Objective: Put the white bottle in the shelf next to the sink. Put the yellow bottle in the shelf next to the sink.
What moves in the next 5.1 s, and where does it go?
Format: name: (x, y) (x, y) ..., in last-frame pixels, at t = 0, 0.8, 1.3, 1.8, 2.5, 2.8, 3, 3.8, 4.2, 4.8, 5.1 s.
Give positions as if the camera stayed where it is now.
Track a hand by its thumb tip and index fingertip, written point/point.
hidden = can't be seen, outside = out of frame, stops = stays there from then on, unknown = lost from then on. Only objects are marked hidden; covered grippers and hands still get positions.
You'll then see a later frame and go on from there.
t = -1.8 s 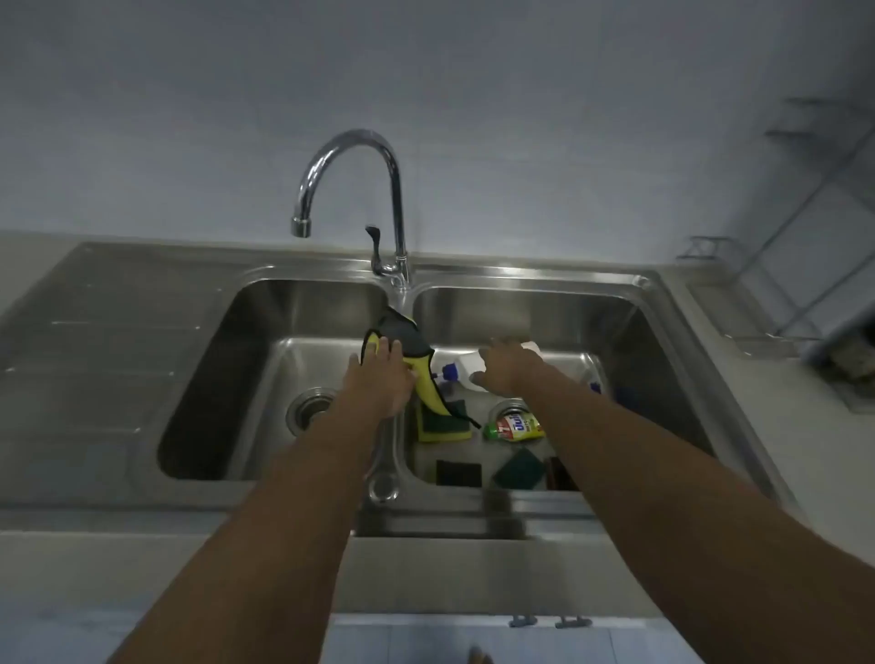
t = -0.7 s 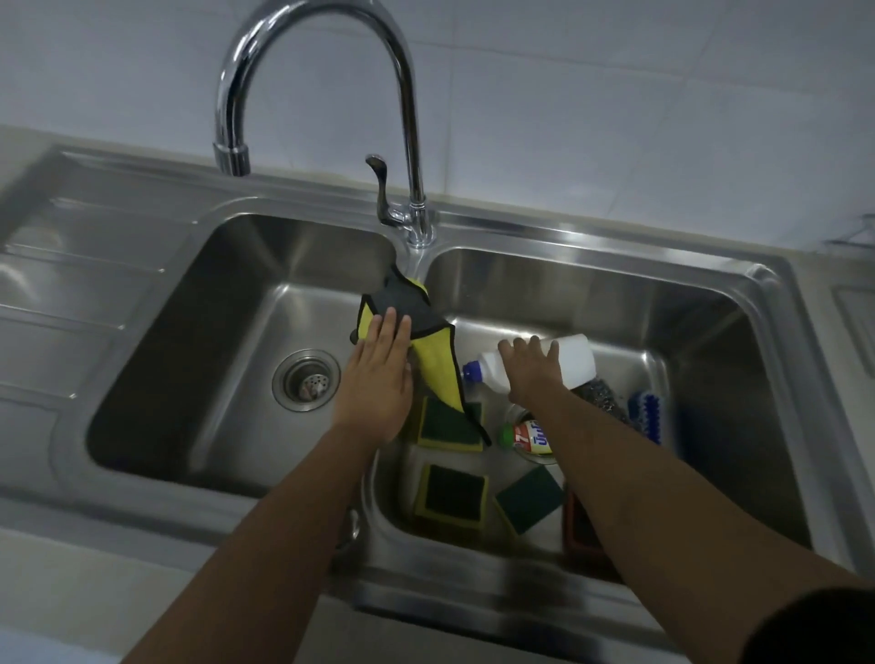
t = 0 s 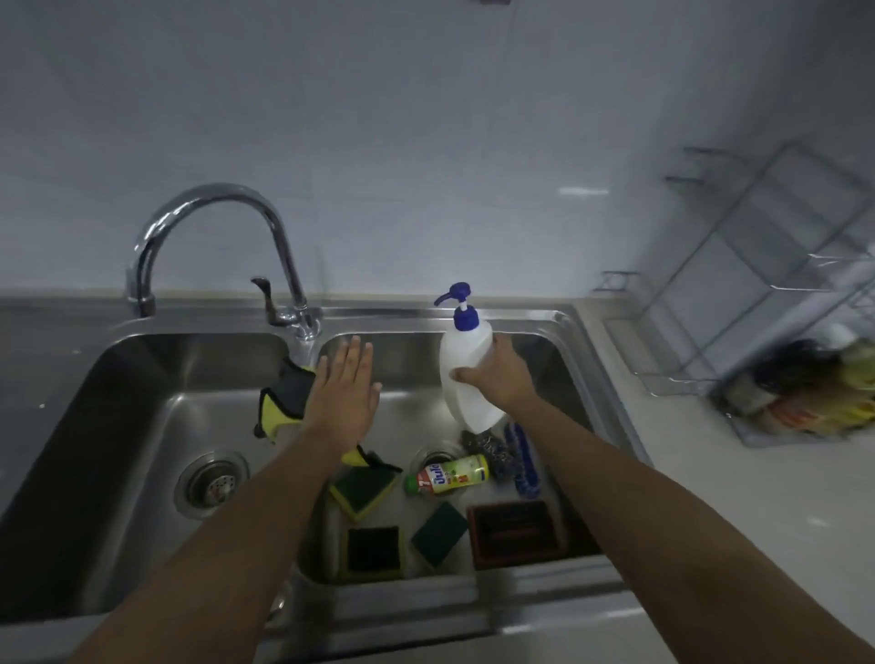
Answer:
white pump bottle: (470, 367) (835, 87) (793, 107) (761, 134) (743, 124) stops
yellow dish soap bottle: (451, 475) hidden hidden hidden hidden hidden hidden (447, 474) (446, 480) (449, 432) (559, 323)
left hand: (377, 378)/(364, 339) (625, 308)/(613, 276) (640, 335)/(629, 308) (659, 333)/(640, 310) (646, 339)/(636, 314) (644, 344)/(632, 317) (614, 342)/(601, 313) (314, 447)/(299, 410) (308, 445)/(297, 403) (323, 441)/(315, 398) (434, 362)/(423, 324)
right hand: (450, 372)/(485, 339) (811, 84)/outside (787, 88)/(844, 65) (754, 107)/(818, 94) (742, 98)/(793, 98) (735, 125)/(774, 113) (703, 162)/(741, 143) (426, 489)/(430, 463) (427, 489)/(432, 460) (434, 435)/(458, 411) (544, 318)/(570, 305)

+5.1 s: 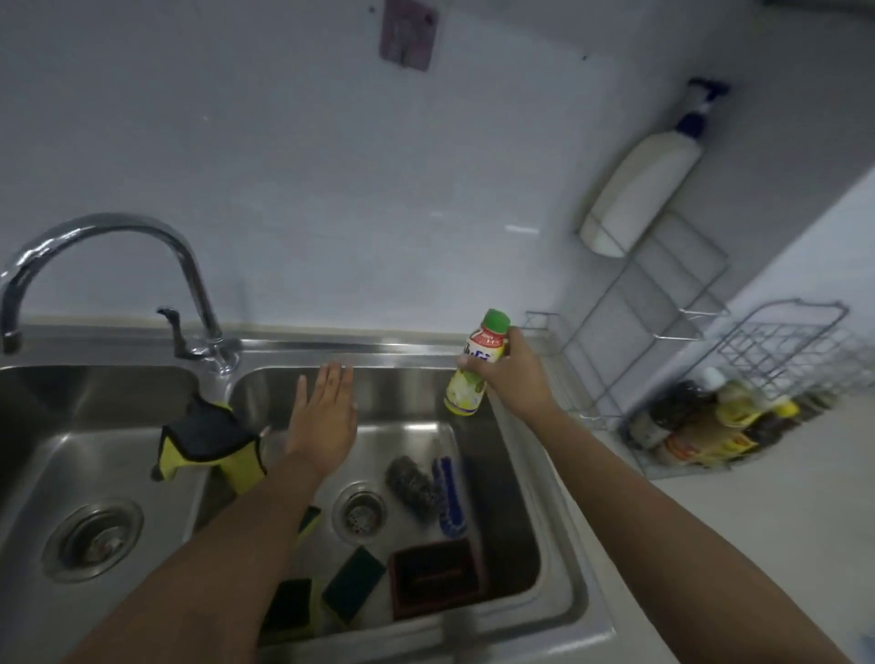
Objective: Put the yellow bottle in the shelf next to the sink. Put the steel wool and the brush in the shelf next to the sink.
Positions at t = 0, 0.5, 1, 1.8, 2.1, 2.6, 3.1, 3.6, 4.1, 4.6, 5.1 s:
yellow dish soap bottle: (476, 364) (686, 197) (643, 248) (623, 229) (626, 227) (618, 237) stops
steel wool scourer: (413, 486) (413, 486) (413, 486) (413, 486) (413, 486) (413, 486) (413, 486) (403, 481) (407, 477) (460, 417) (610, 293)
blue scrub brush: (448, 494) (448, 494) (448, 494) (448, 494) (448, 494) (448, 494) (448, 494) (445, 480) (443, 471) (492, 411) (690, 307)
left hand: (353, 402)/(344, 363) (542, 356)/(537, 324) (569, 384)/(555, 365) (575, 385)/(559, 357) (569, 383)/(554, 360) (531, 391)/(522, 367) (423, 471)/(416, 447) (433, 517)/(432, 482) (406, 498)/(414, 481) (455, 423)/(465, 403) (620, 303)/(635, 281)
right hand: (458, 361)/(483, 348) (685, 162)/(715, 169) (632, 218)/(673, 224) (613, 223)/(641, 210) (610, 224)/(639, 218) (598, 299)/(623, 269) (480, 464)/(475, 432) (445, 519)/(449, 482) (441, 508)/(453, 472) (485, 436)/(485, 431) (674, 319)/(672, 305)

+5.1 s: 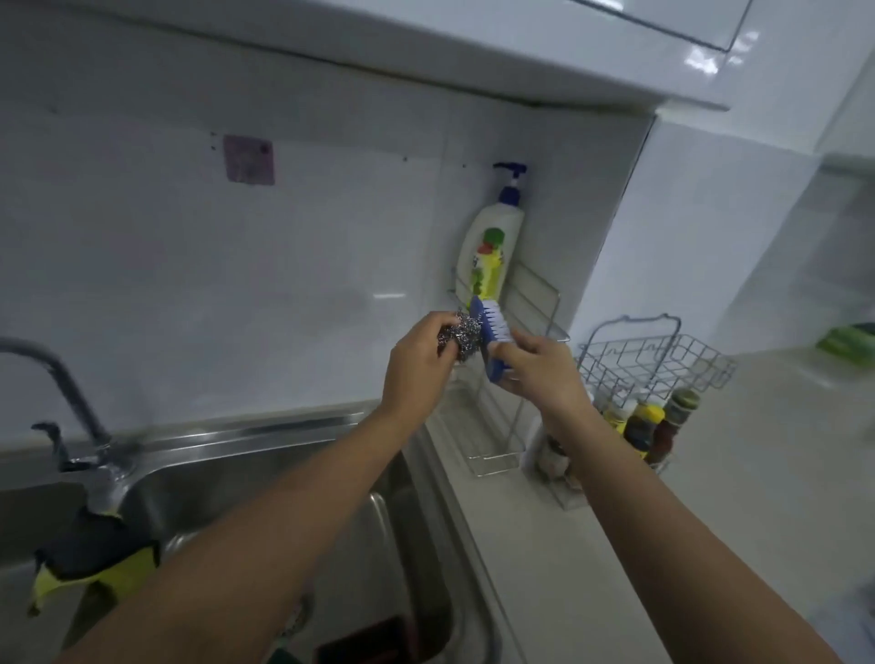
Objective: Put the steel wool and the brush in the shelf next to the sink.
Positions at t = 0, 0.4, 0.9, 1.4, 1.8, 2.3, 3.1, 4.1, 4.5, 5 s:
steel wool scourer: (461, 335) (503, 299) (522, 322) (510, 320) (508, 319) (508, 324) (504, 321) (502, 319) (501, 320) (490, 333)
blue scrub brush: (491, 335) (542, 307) (550, 325) (539, 322) (532, 318) (535, 331) (530, 323) (526, 327) (526, 324) (530, 334)
left hand: (449, 343)/(457, 322) (506, 313)/(512, 297) (530, 328)/(530, 311) (523, 327)/(522, 319) (519, 330)/(526, 329) (521, 334)/(524, 330) (516, 334)/(523, 338) (516, 337)/(522, 332) (520, 351)/(519, 320) (435, 416)/(432, 379)
right hand: (491, 349)/(485, 337) (545, 301)/(553, 288) (545, 304)/(554, 292) (537, 307)/(545, 310) (536, 326)/(543, 327) (547, 324)/(558, 329) (518, 320)/(537, 307) (540, 331)/(537, 334) (553, 344)/(542, 345) (494, 442)/(497, 404)

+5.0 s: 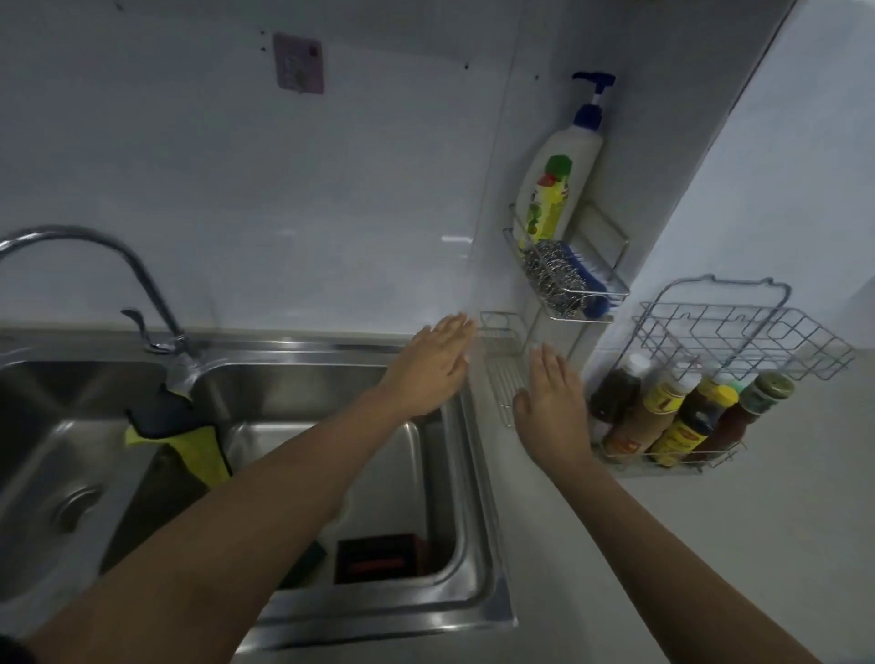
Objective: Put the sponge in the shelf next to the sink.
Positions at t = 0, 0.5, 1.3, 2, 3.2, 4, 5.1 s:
yellow and green sponge: hidden (220, 507) (212, 520) (238, 500) (503, 363) (503, 332) (494, 333)
left hand: (465, 353)/(468, 315) (175, 481)/(158, 446) (144, 491)/(136, 454) (150, 494)/(141, 454) (476, 384)/(459, 361) (467, 383)/(458, 361) (393, 411)/(386, 384)
right hand: (524, 390)/(537, 352) (293, 528)/(294, 486) (227, 529)/(228, 501) (234, 527)/(256, 490) (508, 356)/(518, 353) (516, 355)/(499, 328) (461, 391)/(465, 378)

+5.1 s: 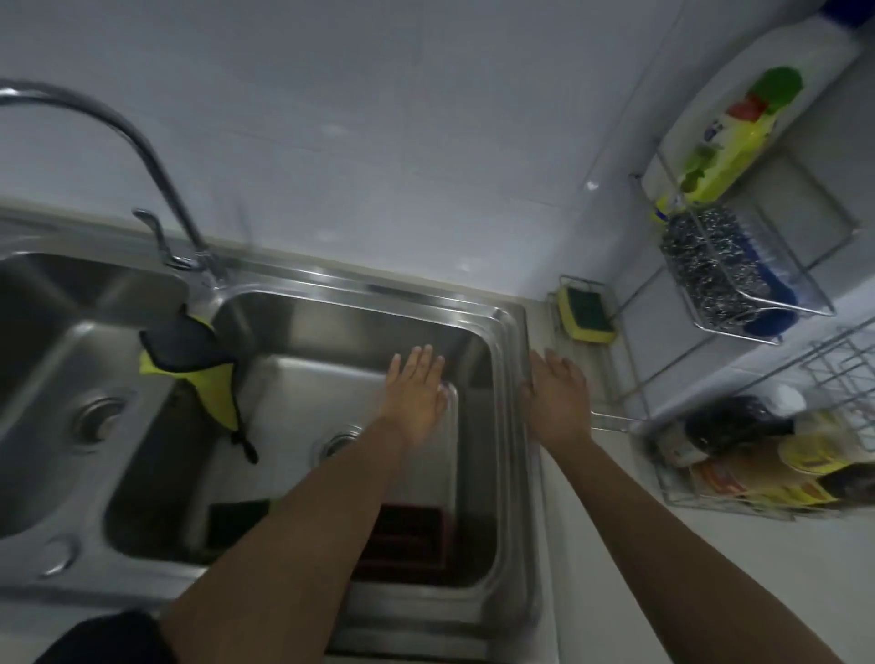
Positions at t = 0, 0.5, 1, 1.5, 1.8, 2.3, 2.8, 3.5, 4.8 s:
yellow and green sponge: (235, 524) (235, 524) (236, 525) (281, 454) (390, 400) (560, 316) (596, 299) (593, 307) (590, 309)
left hand: (443, 387)/(438, 352) (190, 433)/(174, 390) (159, 445)/(154, 391) (171, 439)/(167, 385) (302, 388)/(309, 340) (487, 360)/(482, 323) (534, 366)/(515, 336) (532, 365)/(515, 335) (277, 591)/(284, 565)
right hand: (528, 380)/(533, 361) (299, 525)/(298, 476) (247, 531)/(217, 503) (270, 489)/(269, 448) (372, 426)/(384, 394) (554, 334)/(567, 314) (587, 302)/(602, 290) (589, 321)/(597, 302) (324, 538)/(299, 502)

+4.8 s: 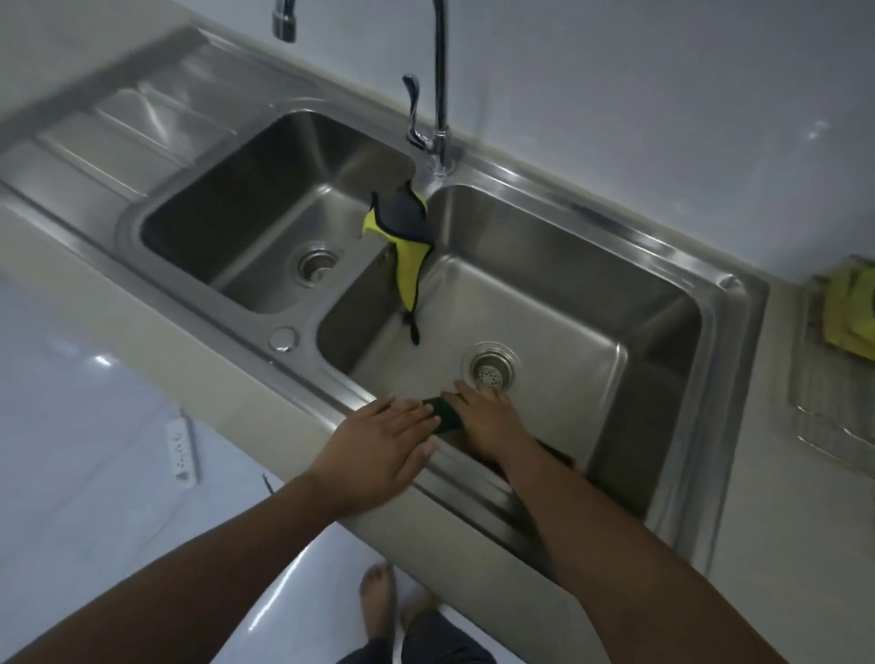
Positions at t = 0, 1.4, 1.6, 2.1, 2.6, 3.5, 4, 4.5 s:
yellow and green sponge: (443, 413) (817, 305) outside outside outside outside stops
red and black scrubber: (554, 457) (554, 457) (554, 457) (554, 457) (554, 457) (554, 457) (508, 446) (548, 429)
left hand: (428, 442)/(432, 428) (694, 342)/(688, 303) (759, 349)/(747, 309) (757, 358)/(746, 320) (754, 359)/(747, 321) (542, 440)/(530, 402) (474, 489)/(482, 471) (480, 500)/(500, 453)
right hand: (458, 429)/(445, 389) (803, 311)/(826, 300) outside outside outside (573, 449)/(578, 410) (510, 466)/(507, 451) (559, 412)/(556, 389)

